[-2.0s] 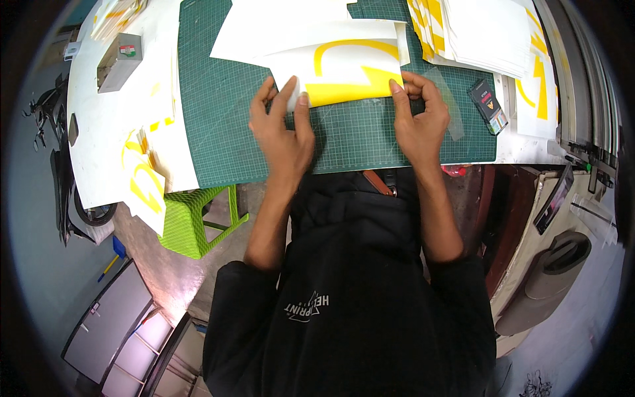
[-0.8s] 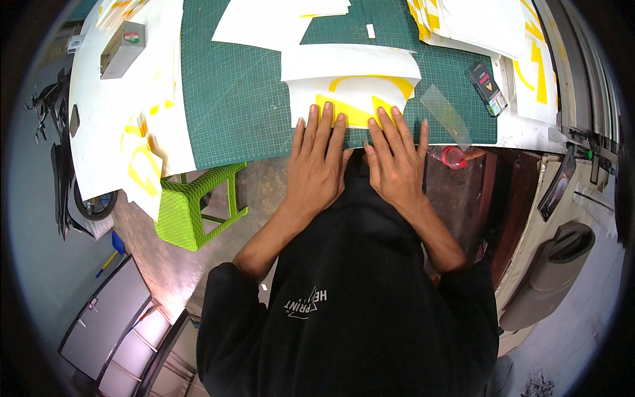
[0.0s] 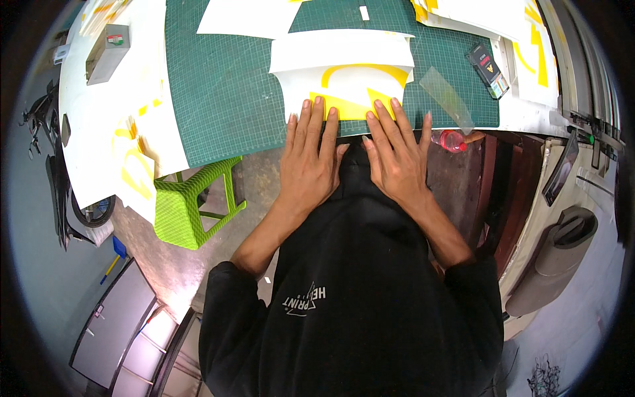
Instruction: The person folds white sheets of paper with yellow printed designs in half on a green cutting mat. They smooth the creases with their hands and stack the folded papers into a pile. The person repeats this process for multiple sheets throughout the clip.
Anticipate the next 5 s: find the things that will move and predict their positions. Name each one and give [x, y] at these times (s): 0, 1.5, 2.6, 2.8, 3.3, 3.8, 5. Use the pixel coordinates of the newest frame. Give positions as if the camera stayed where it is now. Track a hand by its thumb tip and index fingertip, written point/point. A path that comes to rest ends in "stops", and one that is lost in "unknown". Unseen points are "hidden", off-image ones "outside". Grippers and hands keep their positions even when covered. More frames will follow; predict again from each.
left hand: [341, 147]/[334, 110] [317, 146]/[306, 107] [318, 148]/[306, 112] [324, 151]/[310, 113] [344, 156]/[330, 112] [324, 155]/[314, 118] [307, 115]/[288, 108]

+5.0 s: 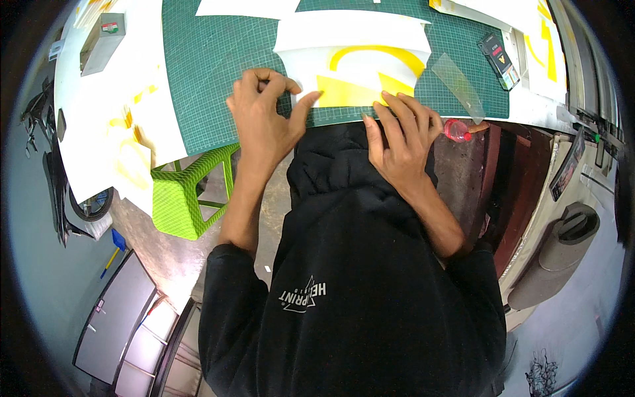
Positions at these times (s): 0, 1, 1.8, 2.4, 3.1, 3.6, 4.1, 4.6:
white paper sheet with yellow logo: [353, 62] [355, 68] [351, 74] [354, 69] [362, 56] stops
left hand: [313, 99]/[292, 91] [369, 142]/[362, 101] [366, 155]/[358, 111] unknown
right hand: [372, 121]/[380, 106] [353, 135]/[363, 95] [428, 39]/[420, 12] [411, 27]/[405, 15] [340, 122]/[352, 63] [328, 45]/[346, 0] [381, 129]/[385, 92] [380, 102]/[377, 69]

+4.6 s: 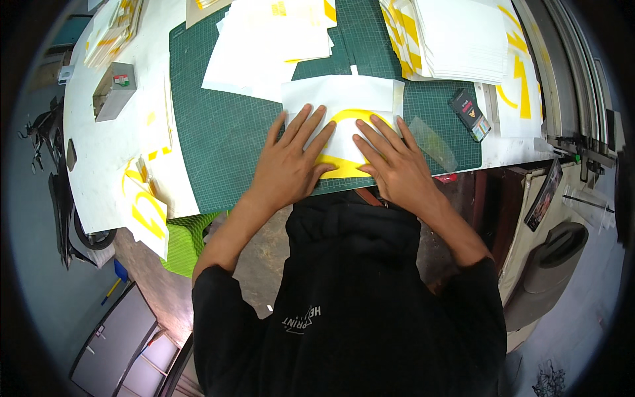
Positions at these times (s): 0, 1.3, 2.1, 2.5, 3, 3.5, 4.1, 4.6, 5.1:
left hand: [328, 164]/[335, 128] [315, 182]/[312, 91] [361, 141]/[340, 95] stops
right hand: [362, 170]/[359, 141] [376, 177]/[373, 94] [355, 150]/[362, 110] [354, 141]/[366, 98] [353, 135]/[366, 94] stops

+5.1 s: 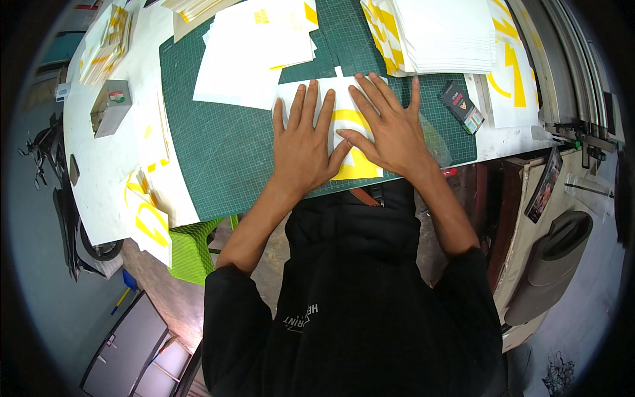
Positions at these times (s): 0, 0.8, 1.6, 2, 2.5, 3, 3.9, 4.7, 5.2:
white paper sheet with yellow logo: [331, 129] [331, 131] [330, 131] [325, 139] [315, 122] [332, 113] [334, 134] stops
right hand: [343, 132]/[354, 91] [345, 136]/[355, 93] [387, 149]/[405, 123] [370, 129]/[385, 99] [360, 166]/[379, 103] [367, 130]/[392, 92] [369, 161]/[360, 148] [357, 181]/[359, 157] [358, 182]/[358, 158]

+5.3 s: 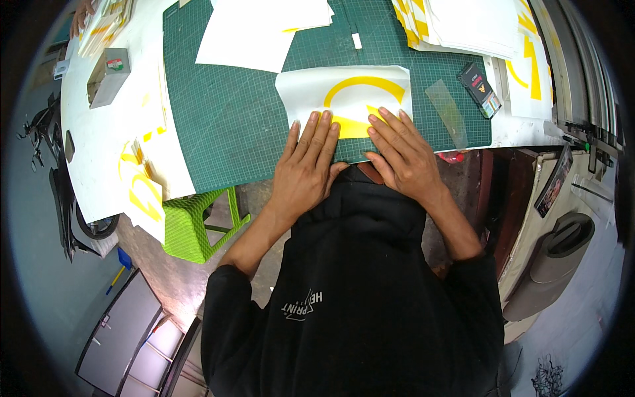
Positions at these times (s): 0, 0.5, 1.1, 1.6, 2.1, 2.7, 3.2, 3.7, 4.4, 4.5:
left hand: [342, 164]/[336, 124] [379, 169]/[358, 119] [380, 174]/[360, 123] [369, 174]/[348, 130] [348, 135]/[331, 82] [347, 133]/[320, 78] [345, 130]/[319, 75] [344, 119]/[321, 72] [360, 119]/[351, 71] [363, 119]/[354, 72]
right hand: [371, 157]/[373, 131] [389, 155]/[392, 131] [353, 86]/[346, 70] [352, 75]/[367, 68] [352, 74]/[379, 63] [349, 132]/[368, 85] [352, 122]/[366, 81] [365, 110]/[375, 71] [443, 122]/[461, 117] [446, 124]/[461, 119]

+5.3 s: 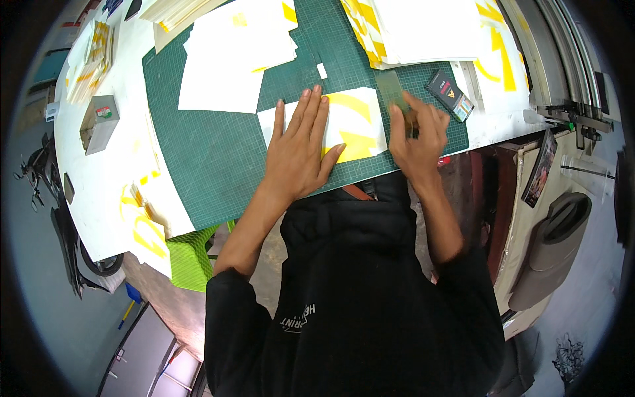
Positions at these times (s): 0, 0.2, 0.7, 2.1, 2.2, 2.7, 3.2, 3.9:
clear plastic strip: [395, 100] [423, 115] [423, 118] [423, 118] [423, 118] [423, 118] [414, 120] [356, 147]
left hand: [341, 144]/[324, 100] [347, 140]/[329, 97] [349, 139]/[339, 98] [349, 134]/[362, 107] [350, 134]/[363, 107] [350, 136]/[353, 106] [329, 156]/[343, 127] [309, 150]/[299, 118]
right hand: [396, 110]/[402, 95] [422, 120]/[434, 107] [367, 143]/[376, 123] [357, 169]/[370, 141] [358, 171]/[370, 141] [373, 149]/[397, 125] [411, 133]/[430, 126] [367, 156]/[370, 143]

